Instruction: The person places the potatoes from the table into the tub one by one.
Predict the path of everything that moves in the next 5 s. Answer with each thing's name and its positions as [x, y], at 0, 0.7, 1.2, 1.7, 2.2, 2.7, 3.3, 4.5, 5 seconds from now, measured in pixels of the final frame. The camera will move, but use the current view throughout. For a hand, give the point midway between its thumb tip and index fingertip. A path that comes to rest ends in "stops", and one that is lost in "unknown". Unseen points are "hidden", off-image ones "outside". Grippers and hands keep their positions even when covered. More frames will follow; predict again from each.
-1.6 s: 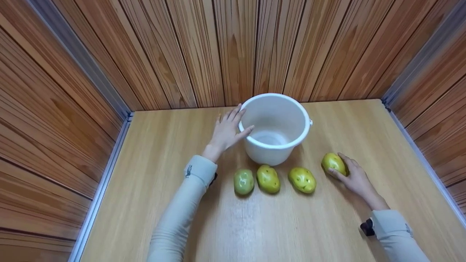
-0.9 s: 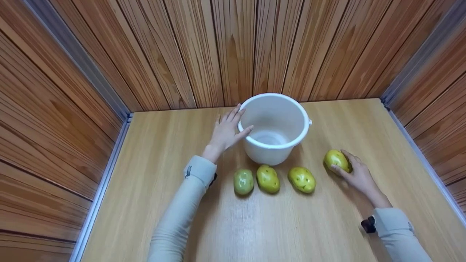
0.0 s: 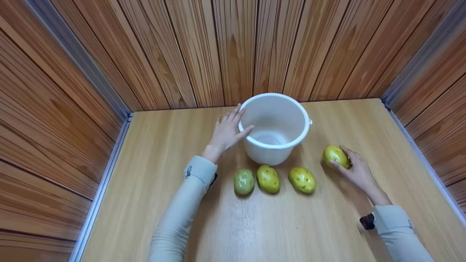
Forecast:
yellow-green potato: [336, 159] [336, 155] [336, 154] [335, 152] [337, 150] [339, 146] [339, 143] [339, 139] [338, 137]

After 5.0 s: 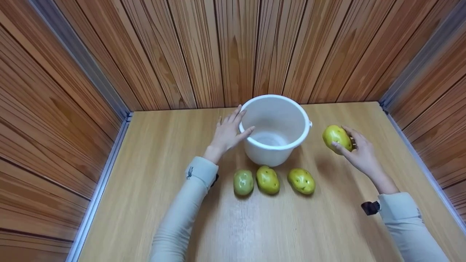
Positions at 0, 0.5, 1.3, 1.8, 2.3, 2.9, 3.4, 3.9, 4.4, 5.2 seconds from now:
yellow-green potato: [337, 139] [336, 137] [333, 134] [331, 130] [331, 128] [328, 126] [324, 124] [318, 122] [315, 121] [309, 118]
right hand: [342, 136] [341, 135] [339, 130] [337, 126] [336, 124] [333, 122] [328, 120] [322, 119] [319, 117] [312, 114]

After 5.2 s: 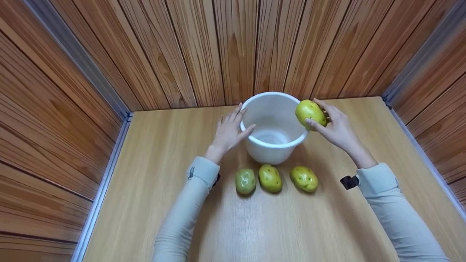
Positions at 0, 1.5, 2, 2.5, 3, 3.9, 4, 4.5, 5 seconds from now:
yellow-green potato: [311, 115] [301, 115] [299, 115] [292, 120] [259, 139] stops
right hand: [313, 111] [302, 112] [300, 111] [298, 111] [306, 111] [312, 113] [313, 113] [316, 115] [320, 119]

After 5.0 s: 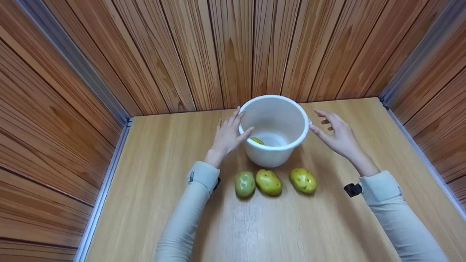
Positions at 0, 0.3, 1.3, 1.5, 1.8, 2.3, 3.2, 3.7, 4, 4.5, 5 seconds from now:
right hand: [317, 120] [319, 121] [319, 131] [319, 132] [318, 134] [317, 137] [316, 144] [315, 146] [314, 149] [312, 149] [309, 153]

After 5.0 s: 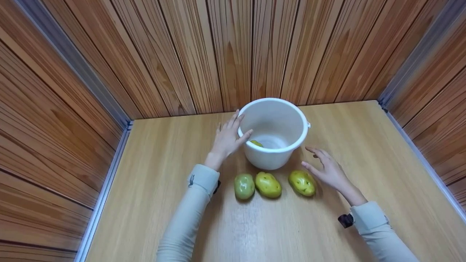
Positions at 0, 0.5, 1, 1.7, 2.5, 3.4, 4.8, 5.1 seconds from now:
right hand: [308, 156] [308, 157] [306, 160] [305, 163] [301, 170] [297, 175] stops

